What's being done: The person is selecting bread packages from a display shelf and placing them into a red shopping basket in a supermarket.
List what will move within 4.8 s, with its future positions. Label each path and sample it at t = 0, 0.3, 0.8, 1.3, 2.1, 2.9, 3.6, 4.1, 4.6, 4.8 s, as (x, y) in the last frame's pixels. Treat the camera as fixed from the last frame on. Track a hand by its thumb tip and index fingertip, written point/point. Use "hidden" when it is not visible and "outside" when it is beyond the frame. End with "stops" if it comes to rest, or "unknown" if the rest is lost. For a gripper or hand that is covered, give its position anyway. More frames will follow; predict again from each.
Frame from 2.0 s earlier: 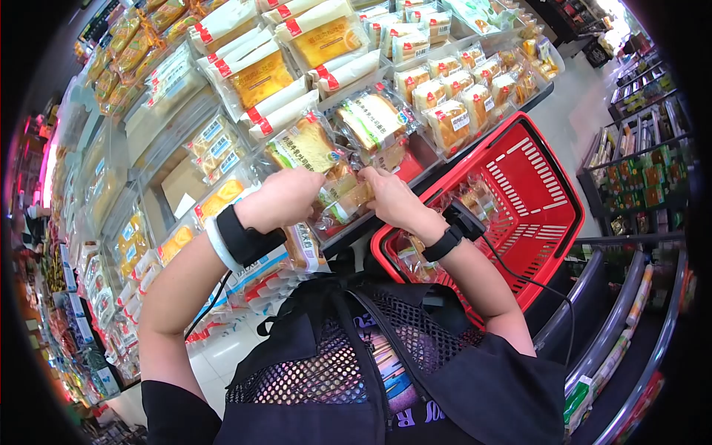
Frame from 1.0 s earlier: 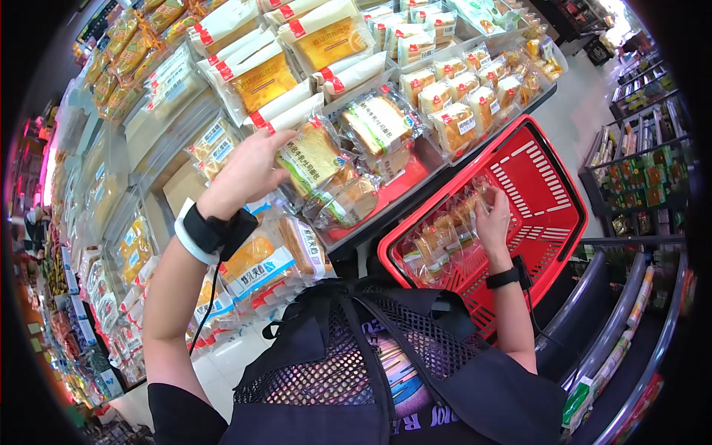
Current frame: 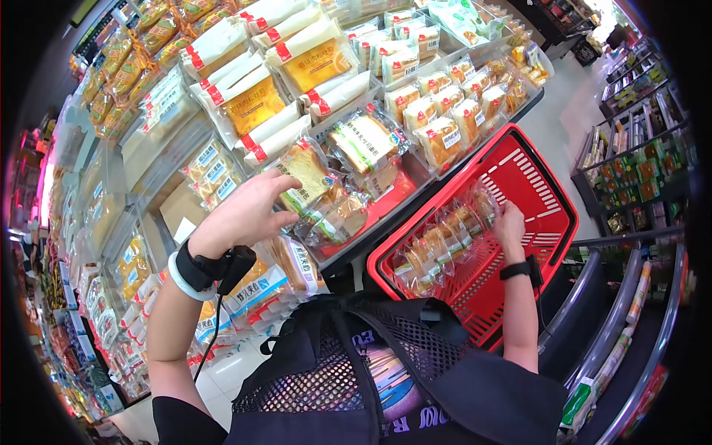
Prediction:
green-label toast pack: (485, 205) (503, 194) (405, 173) (392, 185) stops
pair of green-label toast packs: hidden hidden hidden (474, 224) (474, 224) (475, 215) (439, 240) (293, 239) (289, 269) (288, 267)
left hand: (292, 220)/(296, 188) (356, 240)/(363, 199) (394, 210)/(389, 163) (374, 206)/(375, 184) (383, 215)/(394, 209) (344, 238)/(363, 221) (303, 213)/(316, 188) (270, 229)/(278, 179) (274, 258)/(299, 227) (268, 264)/(297, 235)
right hand: (499, 209)/(502, 212) (523, 194)/(522, 202) (407, 178)/(407, 186) (432, 205)/(436, 189) (459, 229)/(471, 206) (464, 229)/(481, 193) (454, 258)/(462, 184) (327, 258)/(326, 210) (325, 310)/(319, 236) (325, 312)/(316, 240)

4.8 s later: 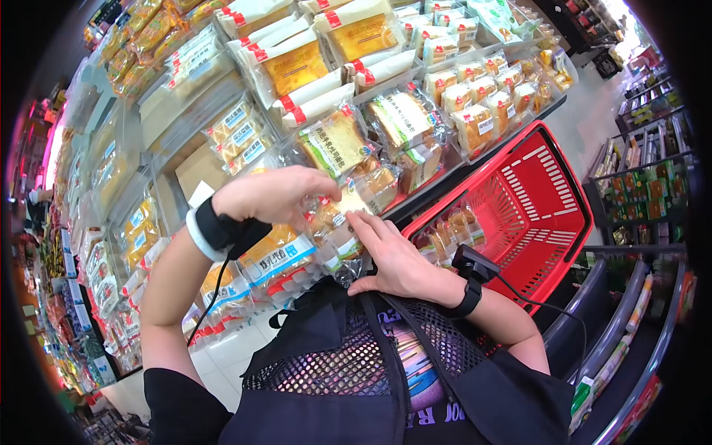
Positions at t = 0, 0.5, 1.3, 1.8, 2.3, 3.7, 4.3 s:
pair of green-label toast packs: (340, 226) (336, 218) (332, 220) (332, 216) (335, 215) (327, 215) (316, 211)
green-label toast pack: (467, 226) (467, 226) (467, 226) (467, 226) (465, 226) (363, 190) (359, 196)
left hand: (301, 228)/(337, 199) (301, 209)/(335, 185) (324, 214)/(344, 189) (303, 221)/(333, 181) (317, 207)/(336, 189) (330, 253)/(324, 175) (344, 255)/(324, 172)
right hand: (355, 284)/(356, 207) (358, 239)/(352, 191) (360, 252)/(357, 190) (378, 235)/(372, 183) (468, 226)/(485, 205) (362, 184)/(371, 177) (382, 225)/(362, 186)

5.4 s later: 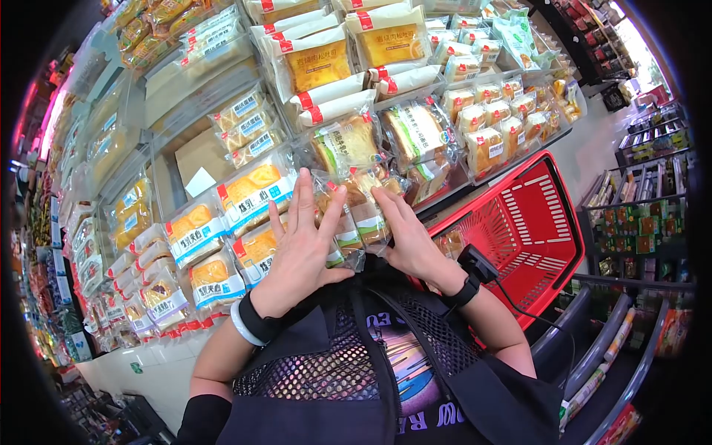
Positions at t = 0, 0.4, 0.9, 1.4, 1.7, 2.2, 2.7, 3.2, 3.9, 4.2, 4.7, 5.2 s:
green-label toast pack: (416, 130) (416, 130) (416, 130) (411, 123) (411, 124) (409, 133) (419, 125) (417, 111) stops
pair of green-label toast packs: (336, 225) (333, 230) (340, 233) (341, 224) (337, 219) (339, 216) (339, 218) (339, 221) (356, 218) (355, 217) (353, 219) (347, 223)
green-label toast pack: (366, 209) (367, 210) (372, 208) (380, 206) (379, 207) (380, 207) (374, 205) (379, 210) (395, 212) (395, 212) (390, 207) (374, 215)
green-label toast pack: (452, 251) (452, 251) (452, 251) (452, 251) (452, 251) (452, 251) (452, 251) (452, 251) (452, 251) (453, 248) (511, 217) (387, 178)
left hand: (345, 272)/(342, 188) (324, 229)/(311, 154) (354, 250)/(367, 191) (371, 277)/(395, 218) (373, 275)/(392, 216) (374, 275)/(390, 217) (374, 272)/(390, 218) (376, 277)/(394, 216) (371, 264)/(389, 202) (371, 260)/(381, 201) (361, 286)/(381, 211) (355, 284)/(376, 196)
right hand: (382, 241)/(377, 187) (382, 248)/(384, 192) (439, 220)/(438, 188) (395, 144)/(431, 100) (401, 145)/(438, 101) (414, 116)/(423, 103) (433, 99)/(436, 94) (444, 100)/(454, 75) (482, 225)/(493, 216) (458, 253)/(464, 253) (523, 214)/(526, 220) (388, 198)/(402, 176)

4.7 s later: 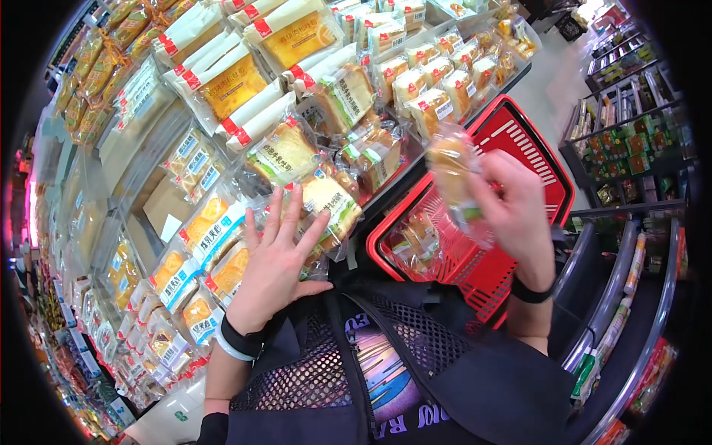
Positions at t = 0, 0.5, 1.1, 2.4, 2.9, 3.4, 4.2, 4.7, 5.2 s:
green-label toast pack: (329, 207) (313, 220) (324, 220) (313, 216) (318, 217) (321, 216) (322, 216) (317, 222) (319, 215)
green-label toast pack: (458, 184) (320, 178) (337, 194) (327, 198) (336, 197) (335, 199) (338, 198) (339, 200) (342, 192)
left hand: (327, 291)/(322, 214) (320, 291)/(308, 202) (312, 273)/(304, 190) (297, 271)/(280, 197) (251, 290)/(228, 239) (143, 262)/(121, 219) (220, 341)/(189, 295) (302, 292)/(301, 232) (303, 269)/(311, 203)
right hand: (473, 176)/(479, 181) (326, 198)/(336, 171) (357, 254)/(351, 184) (349, 238)/(331, 186) (350, 243)/(350, 178) (357, 250)/(348, 183) (354, 236)/(348, 178) (349, 240)/(343, 180) (354, 234)/(348, 176)

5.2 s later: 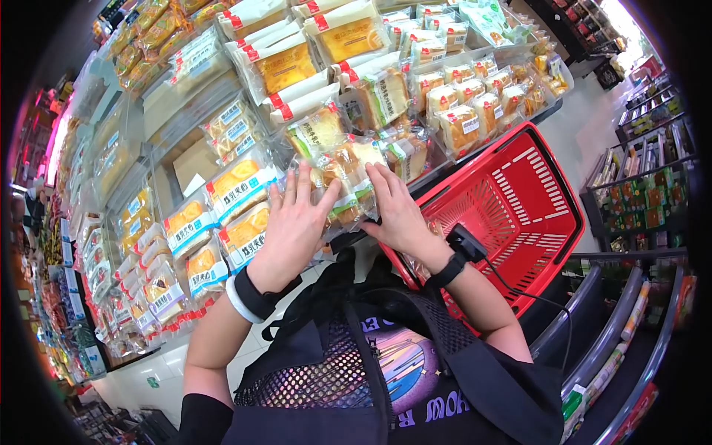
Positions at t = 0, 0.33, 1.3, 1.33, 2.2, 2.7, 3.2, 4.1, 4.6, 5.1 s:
pair of green-label toast packs: (317, 200) (313, 201) hidden hidden (327, 200) (328, 205) (309, 197) (298, 194) stops
green-label toast pack: (342, 191) (343, 187) hidden hidden (354, 189) (350, 188) (349, 188) (328, 176) hidden hidden
pair of green-label toast packs: hidden (430, 243) (430, 243) (430, 243) (426, 241) (430, 242) (436, 238) (383, 140) (389, 144) (388, 144)
left hand: (315, 240)/(337, 177) (332, 237)/(371, 185) unknown
right hand: (370, 219)/(375, 161) (412, 168)/(399, 139) (411, 149)/(408, 143) (410, 151)/(407, 146) (417, 266)/(439, 224) (425, 259)/(441, 224) (438, 258)/(454, 216) (383, 170)/(400, 120) (406, 168)/(412, 141) (404, 172)/(408, 143)

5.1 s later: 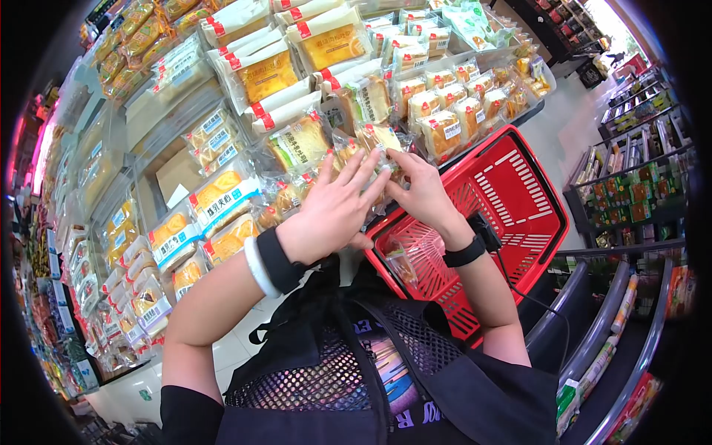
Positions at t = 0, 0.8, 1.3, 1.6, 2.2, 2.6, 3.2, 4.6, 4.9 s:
pair of green-label toast packs: (283, 201) (310, 218) (320, 212) (318, 213) (312, 215) (289, 204) hidden hidden hidden
pair of green-label toast packs: (370, 154) (387, 154) (387, 154) (387, 154) (387, 154) (387, 154) (387, 154) (383, 164) (384, 164)
green-label toast pack: (400, 266) (399, 258) (414, 252) (465, 248) (452, 131) (456, 128) (415, 225) (401, 139) (408, 141)
left hand: (364, 245)/(387, 169) (341, 205)/(356, 121) (333, 235)/(353, 155) unknown
right hand: (387, 180)/(390, 151) (391, 263)/(399, 239) (406, 264)/(408, 227) (467, 257)/(467, 212) (451, 138)/(463, 103) (465, 148)/(471, 100) (424, 254)/(409, 179) (393, 142)/(406, 126) (395, 133)/(409, 124)

